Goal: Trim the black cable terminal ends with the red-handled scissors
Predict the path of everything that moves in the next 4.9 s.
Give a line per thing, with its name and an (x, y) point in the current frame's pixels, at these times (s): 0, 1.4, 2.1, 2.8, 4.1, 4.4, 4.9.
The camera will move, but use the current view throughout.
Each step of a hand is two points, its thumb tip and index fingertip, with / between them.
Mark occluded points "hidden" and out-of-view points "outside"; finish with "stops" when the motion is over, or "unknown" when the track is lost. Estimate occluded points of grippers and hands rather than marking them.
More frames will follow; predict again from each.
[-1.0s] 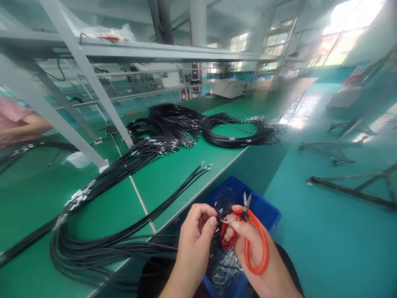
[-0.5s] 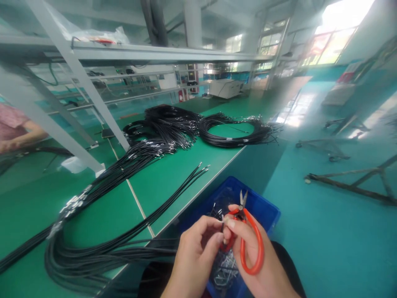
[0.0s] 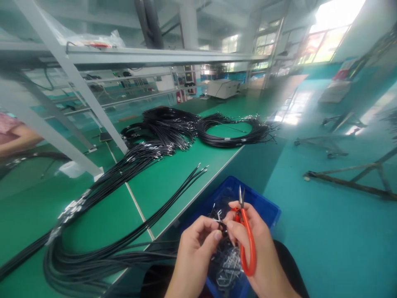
red-handled scissors: (244, 227) (232, 250) (235, 252) (238, 256) (247, 251) (246, 247) (244, 246)
black cable with terminal ends: (221, 225) (214, 219) (214, 218) (216, 217) (215, 223) stops
left hand: (222, 231)/(221, 236) (214, 224)/(215, 224) (213, 222)/(215, 223) (214, 221)/(215, 223) (217, 224)/(212, 229) (217, 226)/(212, 230) (216, 228)/(211, 231)
right hand: (227, 217)/(233, 206) (212, 248)/(211, 241) (217, 254)/(219, 254) (226, 264)/(224, 250) (237, 265)/(223, 254) (232, 256)/(220, 248) (225, 255)/(219, 251)

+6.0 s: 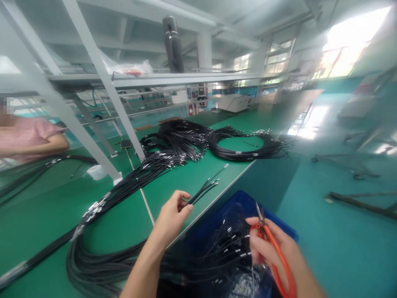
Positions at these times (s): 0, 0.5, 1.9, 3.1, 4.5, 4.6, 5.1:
red-handled scissors: (271, 244) (286, 246) (263, 247) (263, 246) (247, 261) (247, 261) (256, 264)
black cable with terminal ends: (189, 200) (249, 233) (240, 237) (236, 237) (229, 230) (229, 229) (226, 228)
left hand: (191, 205)/(191, 201) (247, 235)/(248, 243) (241, 237)/(237, 242) (237, 241)/(235, 250) (229, 235)/(232, 239) (230, 235)/(233, 239) (227, 233)/(228, 235)
right hand: (250, 232)/(251, 222) (264, 232)/(268, 221) (245, 236)/(247, 226) (244, 232)/(250, 220) (226, 256)/(226, 251) (228, 256)/(227, 251) (232, 258)/(232, 257)

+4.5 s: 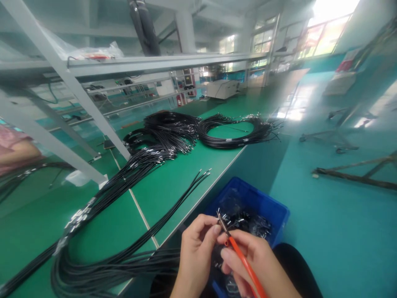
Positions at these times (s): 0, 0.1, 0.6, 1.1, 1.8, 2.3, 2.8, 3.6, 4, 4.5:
red-handled scissors: (239, 252) (238, 251) (247, 253) (241, 254) (253, 239) (248, 243) (250, 240) (254, 256) (247, 258) (247, 253)
black cable with terminal ends: (220, 222) (219, 221) (217, 221) (219, 224) (229, 233) (226, 234) (227, 235) (212, 228) (213, 232) (213, 231)
left hand: (220, 227)/(223, 231) (220, 227)/(223, 231) (218, 225)/(219, 227) (220, 228)/(224, 232) (228, 237)/(231, 244) (228, 237)/(226, 247) (230, 238)/(229, 249) (212, 230)/(215, 238) (213, 234)/(213, 242) (214, 235)/(214, 242)
right hand: (217, 251)/(217, 244) (219, 250)/(218, 244) (223, 252)/(224, 249) (220, 254)/(222, 252) (234, 227)/(240, 214) (228, 232)/(235, 218) (230, 229)/(235, 217) (234, 270)/(228, 245) (239, 270)/(228, 262) (236, 261)/(226, 255)

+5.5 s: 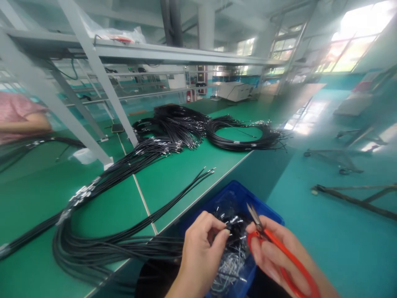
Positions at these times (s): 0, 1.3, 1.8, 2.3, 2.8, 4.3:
red-handled scissors: (274, 245) (251, 255) (252, 251) (258, 259) (258, 241) (275, 237)
black cable with terminal ends: (227, 228) (219, 225) (218, 227) (230, 236) hidden hidden
black cable with terminal ends: hidden hidden hidden hidden (178, 197) (244, 233)
left hand: (224, 230)/(225, 236) (222, 229)/(214, 231) (221, 230)/(214, 232) (230, 239)/(229, 240) (174, 200)/(173, 203) (247, 237)/(244, 247)
right hand: (263, 246)/(249, 229) (243, 269)/(229, 252) (237, 259)/(227, 248) (240, 281)/(237, 254) (241, 242)/(234, 233) (254, 221)/(260, 211)

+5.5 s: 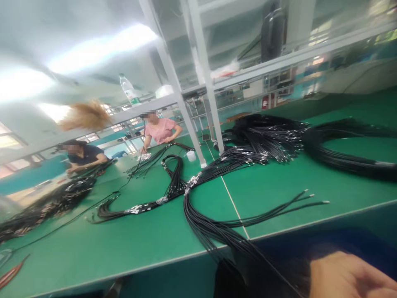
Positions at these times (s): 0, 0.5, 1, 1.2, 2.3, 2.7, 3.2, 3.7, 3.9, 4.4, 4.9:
black cable with terminal ends: hidden outside (382, 270) (387, 273) (393, 278) (358, 250) (373, 263) (364, 255) (369, 262) (373, 264) outside

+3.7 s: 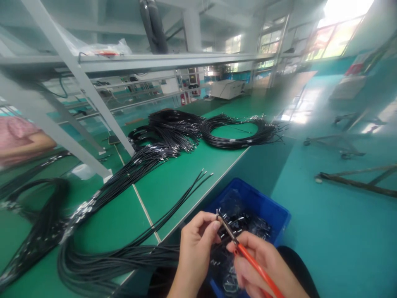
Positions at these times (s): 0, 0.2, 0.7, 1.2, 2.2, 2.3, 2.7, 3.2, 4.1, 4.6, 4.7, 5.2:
red-handled scissors: (248, 256) (243, 254) (243, 249) (258, 236) (257, 252) (257, 251) (255, 250) (257, 233) (246, 245) (248, 253) stops
black cable with terminal ends: (218, 217) (220, 221) (223, 219) (236, 231) (223, 227) (223, 227) (224, 228) (226, 228) (214, 221) (213, 229) stops
left hand: (220, 222)/(223, 225) (222, 225)/(224, 227) (224, 223)/(227, 226) (235, 235)/(238, 245) (226, 230)/(221, 233) (226, 229)/(221, 233) (225, 231)/(221, 237) (226, 232)/(228, 241) (215, 222)/(218, 235) (214, 228)/(215, 241) stops
right hand: (229, 253)/(228, 251) (227, 252)/(226, 252) (226, 256)/(230, 251) (237, 218)/(243, 212) (242, 255)/(233, 250) (244, 254)/(233, 252) (241, 253)/(233, 251) (233, 228)/(239, 210) (226, 244)/(228, 224) (240, 268)/(225, 257) (238, 265)/(225, 256) (234, 273)/(231, 252)

